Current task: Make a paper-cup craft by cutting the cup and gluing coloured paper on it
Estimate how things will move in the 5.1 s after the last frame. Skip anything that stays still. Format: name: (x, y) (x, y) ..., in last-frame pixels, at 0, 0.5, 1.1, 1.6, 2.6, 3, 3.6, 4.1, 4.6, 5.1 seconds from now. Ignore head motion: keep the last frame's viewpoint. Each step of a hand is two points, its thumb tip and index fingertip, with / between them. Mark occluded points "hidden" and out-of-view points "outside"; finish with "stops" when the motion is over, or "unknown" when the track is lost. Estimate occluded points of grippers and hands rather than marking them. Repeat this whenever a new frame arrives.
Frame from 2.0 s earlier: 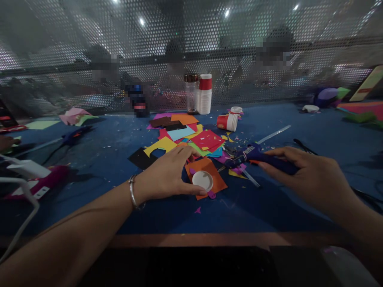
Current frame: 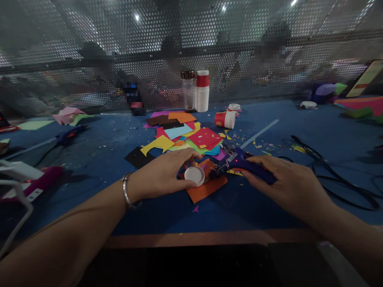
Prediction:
paper cup craft with orange paper square: (197, 177) (197, 177) (197, 177) (197, 178) (197, 178) (197, 178) (197, 177) (195, 168) (199, 166) (198, 165)
blue hot glue gun: (239, 159) (239, 157) (238, 154) (238, 155) (245, 162) (253, 149) (255, 137) (252, 132) (248, 133) (250, 134)
left hand: (196, 184)/(201, 161) (197, 185)/(200, 163) (197, 185)/(200, 163) (197, 185)/(200, 164) (190, 169)/(196, 158) (199, 181)/(196, 155) (200, 186)/(199, 157) (193, 177)/(201, 146) (192, 174)/(205, 148) (193, 174)/(205, 147)
right hand: (246, 170)/(246, 162) (245, 168)/(247, 160) (241, 163)/(245, 157) (241, 163)/(246, 158) (251, 170)/(254, 163) (261, 150)/(264, 152) (258, 139)/(263, 141) (255, 132)/(259, 139) (255, 134)/(258, 140) (256, 139)/(257, 140)

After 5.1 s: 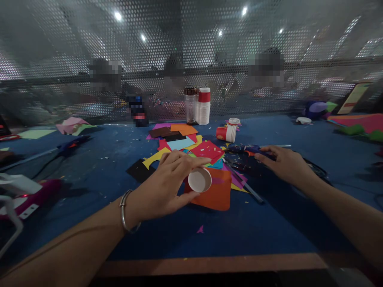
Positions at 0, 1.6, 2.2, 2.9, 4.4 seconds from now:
paper cup craft with orange paper square: (203, 182) (206, 185) (208, 182) (194, 159) (200, 168)
blue hot glue gun: (251, 150) (253, 142) stops
small black snips: (235, 171) hidden hidden (232, 166) (233, 160)
left hand: (197, 191)/(209, 163) (201, 190)/(216, 168) (206, 175)/(205, 177) (190, 156)/(188, 155) (196, 163)/(193, 161)
right hand: (257, 154)/(258, 155) (208, 177)/(211, 183) (210, 176)/(213, 179) (240, 169)/(244, 170) (230, 162)/(228, 162)

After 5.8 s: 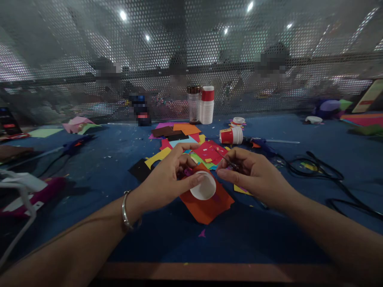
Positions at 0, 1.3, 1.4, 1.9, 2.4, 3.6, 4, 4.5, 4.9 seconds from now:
paper cup craft with orange paper square: (204, 189) (206, 172) (207, 174) (209, 177) (209, 179) (207, 187) (207, 190) (205, 186) (210, 204)
small black snips: (232, 166) (231, 162) (230, 162) (228, 165) (228, 168) (225, 172) (224, 174) (234, 160) (230, 174)
left hand: (206, 178)/(200, 149) (208, 181)/(200, 173) (209, 182)/(202, 174) (207, 185)/(201, 176) (209, 187)/(197, 184) (208, 192)/(204, 187) (208, 198)/(203, 194) (205, 184)/(201, 181) (212, 203)/(202, 202)
right hand: (215, 173)/(222, 169) (224, 162)/(232, 176) (223, 161)/(232, 177) (224, 165)/(236, 181) (224, 168)/(236, 183) (222, 172)/(232, 187) (222, 175)/(227, 188) (222, 170)/(227, 170) (213, 180)/(221, 185)

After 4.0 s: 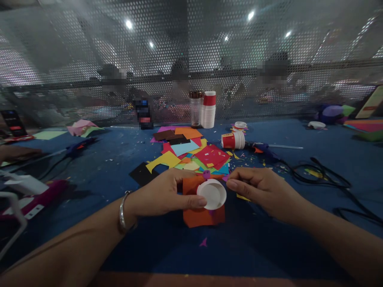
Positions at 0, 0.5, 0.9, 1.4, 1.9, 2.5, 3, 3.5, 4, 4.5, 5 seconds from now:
paper cup craft with orange paper square: (209, 196) (207, 192) (212, 211) (208, 196) (202, 173) (215, 186) (211, 187) (214, 201) (216, 208) (206, 182) (202, 173)
small black snips: (227, 180) (237, 165) (233, 180) (235, 165) (234, 167) (237, 171) (239, 163) (237, 170) (237, 175) (234, 168) (228, 172)
left hand: (210, 205)/(205, 201) (207, 190)/(203, 187) (215, 211)/(204, 208) (209, 193)/(201, 195) (202, 172)/(201, 171) (219, 198)/(219, 178) (213, 191)/(202, 194) (217, 202)/(207, 205) (210, 211)/(223, 193) (201, 187)/(210, 167) (198, 180)/(205, 159)
right hand: (224, 181)/(230, 195) (224, 176)/(230, 176) (215, 186)/(224, 192) (230, 170)/(233, 180) (234, 169)/(232, 181) (220, 180)/(227, 184) (225, 171)/(230, 178) (222, 176)/(229, 183) (221, 177)/(226, 185) (232, 173)/(235, 186) (229, 172)/(228, 191)

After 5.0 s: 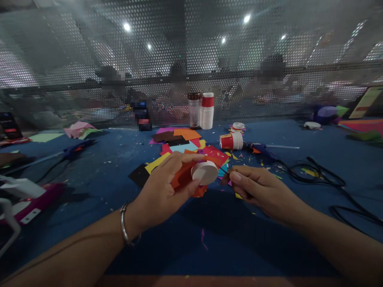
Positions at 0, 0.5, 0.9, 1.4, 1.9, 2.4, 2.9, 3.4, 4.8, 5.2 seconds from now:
paper cup craft with orange paper square: (202, 174) (201, 173) (201, 173) (202, 174) (209, 186) (210, 189) (209, 190) (209, 192) (210, 196) (210, 195)
small black snips: (227, 172) (227, 174) (228, 175) (228, 174) (228, 176) (228, 177) (228, 178) stops
left hand: (198, 180)/(204, 160) (198, 178)/(201, 156) (199, 178)/(198, 156) (202, 178)/(197, 155) (207, 192)/(209, 166) (207, 196)/(211, 169) (207, 198)/(211, 170) (208, 198)/(210, 170) (207, 204)/(213, 174) (210, 202)/(213, 170)
right hand: (228, 172)/(227, 191) (226, 172)/(225, 191) (228, 172)/(225, 191) (226, 172)/(224, 190) (227, 173)/(240, 193) (225, 179)/(240, 197) (226, 179)/(237, 199) (227, 180)/(237, 199) (226, 183)/(239, 202) (226, 181)/(240, 201)

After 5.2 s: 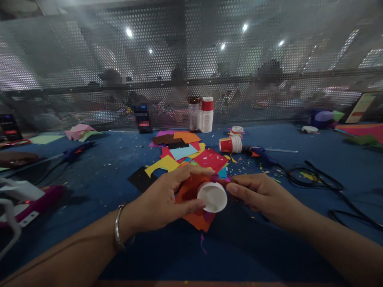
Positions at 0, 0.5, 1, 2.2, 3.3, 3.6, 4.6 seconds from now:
left hand: (209, 205)/(213, 173) (207, 204)/(213, 176) (207, 202)/(216, 185) (207, 214)/(208, 194) (204, 197)/(195, 197) (204, 198)/(190, 199) (206, 199)/(197, 199)
right hand: (225, 184)/(239, 205) (224, 184)/(234, 204) (222, 186)/(231, 206) (222, 189)/(237, 205) (224, 188)/(239, 205) (223, 188)/(239, 205) (224, 190)/(236, 206)

